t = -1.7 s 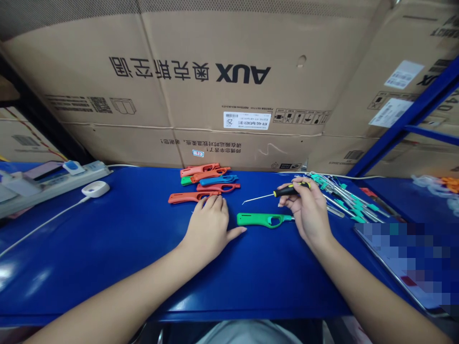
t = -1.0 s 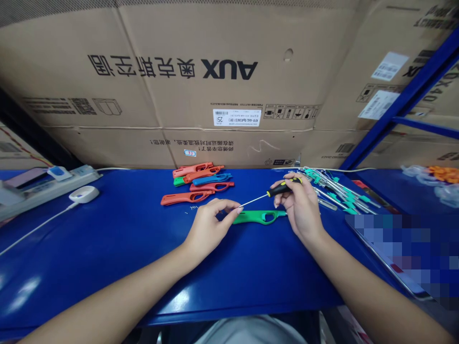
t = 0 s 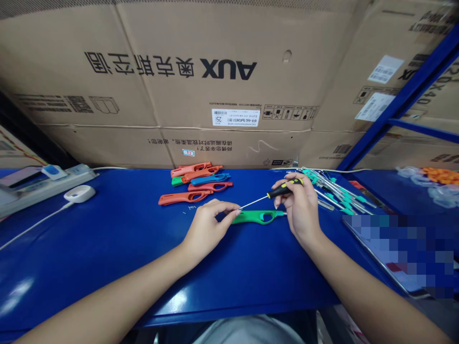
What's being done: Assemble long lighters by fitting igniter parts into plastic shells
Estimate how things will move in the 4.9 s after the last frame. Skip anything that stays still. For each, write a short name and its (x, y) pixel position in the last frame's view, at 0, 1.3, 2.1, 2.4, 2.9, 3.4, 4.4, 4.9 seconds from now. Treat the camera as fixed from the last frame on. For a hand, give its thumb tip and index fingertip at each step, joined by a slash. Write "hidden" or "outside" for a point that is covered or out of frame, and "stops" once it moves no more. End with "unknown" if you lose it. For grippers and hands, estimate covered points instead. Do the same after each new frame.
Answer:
black and yellow screwdriver: (275, 192) (274, 193) (271, 193) (273, 190) (263, 192) (266, 194) (257, 201) (259, 197)
green long lighter: (257, 217) (257, 217) (257, 217) (254, 218) (257, 225) stops
left hand: (238, 211)/(241, 210) (239, 211)/(242, 211) (240, 217)/(243, 218) (245, 229)/(243, 202) (253, 241)/(253, 224) (250, 238)/(253, 222) stops
right hand: (286, 183)/(291, 178) (286, 184)/(289, 179) (270, 193)/(276, 173) (271, 193)/(282, 169) (257, 193)/(265, 167) (260, 198)/(268, 174) (249, 212)/(254, 183) (248, 206)/(249, 181)

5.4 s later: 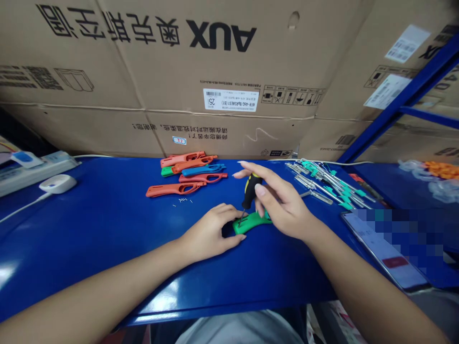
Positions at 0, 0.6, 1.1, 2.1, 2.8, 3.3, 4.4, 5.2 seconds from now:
black and yellow screwdriver: (250, 192) (260, 202) (252, 195) (258, 202) (256, 204) (246, 198) (248, 201) (254, 210)
left hand: (245, 237)/(249, 220) (245, 238)/(252, 217) (243, 238)/(251, 224) (245, 239)/(252, 224) (245, 238)/(255, 224) (246, 239)/(252, 230) stops
right hand: (254, 193)/(241, 168) (246, 201)/(246, 186) (260, 190)/(240, 170) (252, 197)/(246, 182) (254, 200)/(242, 186) (251, 194)/(239, 176) (255, 197)/(234, 185) (245, 211)/(237, 198)

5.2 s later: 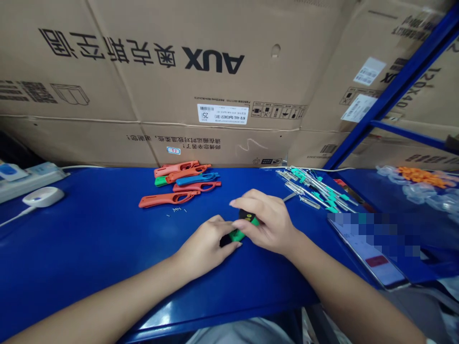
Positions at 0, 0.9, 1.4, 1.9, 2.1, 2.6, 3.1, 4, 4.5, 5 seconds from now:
black and yellow screwdriver: (246, 217) (243, 217) (267, 180) (266, 179) (261, 182) (261, 187) (270, 181) (277, 187) stops
green long lighter: (240, 232) (243, 231) (239, 209) (236, 171) stops
red lighter shell half: (165, 199) (165, 199) (165, 199) (165, 199) (165, 199) (165, 199) (185, 199) (168, 196) (221, 197) (226, 222)
red lighter shell half: hidden hidden hidden hidden hidden hidden hidden hidden (216, 196) (222, 215)
left hand: (239, 242)/(243, 238) (241, 240)/(246, 235) (217, 218)/(223, 215) (220, 175)/(227, 171) (223, 174)/(228, 170) (226, 173)/(230, 165) (188, 189)/(186, 180) (162, 200)/(159, 198) (207, 205)/(208, 202) (217, 227)/(220, 207)
right hand: (238, 218)/(230, 207) (230, 221)/(226, 210) (268, 169)/(272, 174) (263, 174)/(267, 172) (258, 177)/(262, 176) (253, 181)/(262, 179) (271, 187)/(268, 181) (264, 185)/(265, 172) (236, 206)/(233, 189) (236, 222)/(247, 221)

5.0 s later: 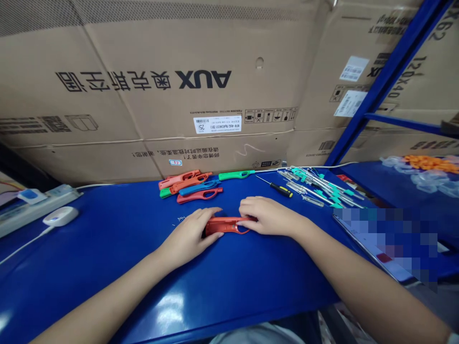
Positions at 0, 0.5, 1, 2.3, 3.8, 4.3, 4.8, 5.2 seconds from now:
red lighter shell half: (226, 226) (245, 247) (237, 241) (240, 227) (234, 225) stops
red lighter shell half: (226, 221) (228, 223) (227, 221) (230, 208) stops
metal igniter rod with teal tip and wires: hidden hidden hidden (347, 201) (257, 205) (258, 213) (265, 221) (264, 220)
left hand: (221, 232)/(223, 213) (220, 229)/(221, 213) (226, 240)/(230, 225) (234, 233)/(237, 212) (228, 223)/(224, 218) (229, 223)/(230, 222) stops
right hand: (239, 226)/(249, 224) (254, 225)/(257, 227) (253, 231)/(251, 222) (306, 188)/(310, 182) (262, 207)/(262, 212) (260, 216)/(259, 217) (259, 225)/(260, 226) (258, 221)/(257, 223)

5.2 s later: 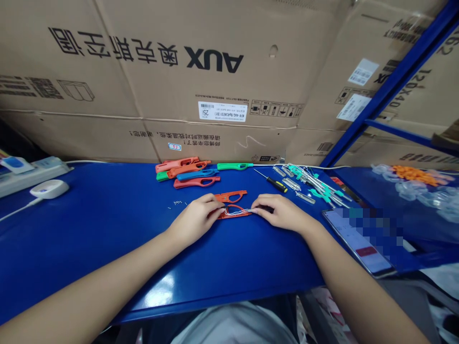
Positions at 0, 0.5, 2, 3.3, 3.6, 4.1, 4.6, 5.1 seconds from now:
left hand: (223, 209)/(228, 210) (223, 210)/(227, 212) (223, 215)/(229, 215) (228, 221)/(233, 219) (231, 222)/(235, 216) (224, 221)/(224, 220) (227, 221)/(227, 219) (229, 223)/(232, 219)
right hand: (253, 211)/(251, 213) (253, 213)/(248, 214) (239, 220)/(239, 219) (241, 218)/(240, 219) (240, 216)/(236, 216) stops

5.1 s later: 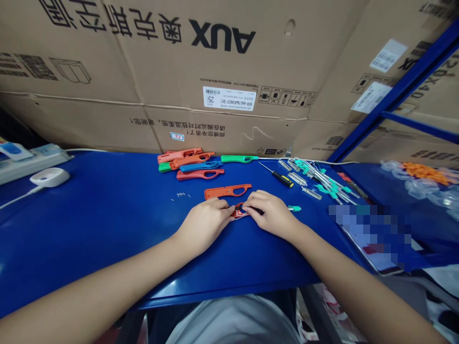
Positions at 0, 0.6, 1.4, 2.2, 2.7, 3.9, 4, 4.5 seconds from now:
left hand: (234, 217)/(236, 213) (230, 219)/(238, 216) (231, 218)/(240, 217) (232, 218)/(246, 214) stops
right hand: (245, 208)/(243, 212) (254, 222)/(251, 220) (253, 213)/(248, 212) (250, 219)/(245, 217) (251, 207)/(251, 205) (252, 213)/(250, 215) stops

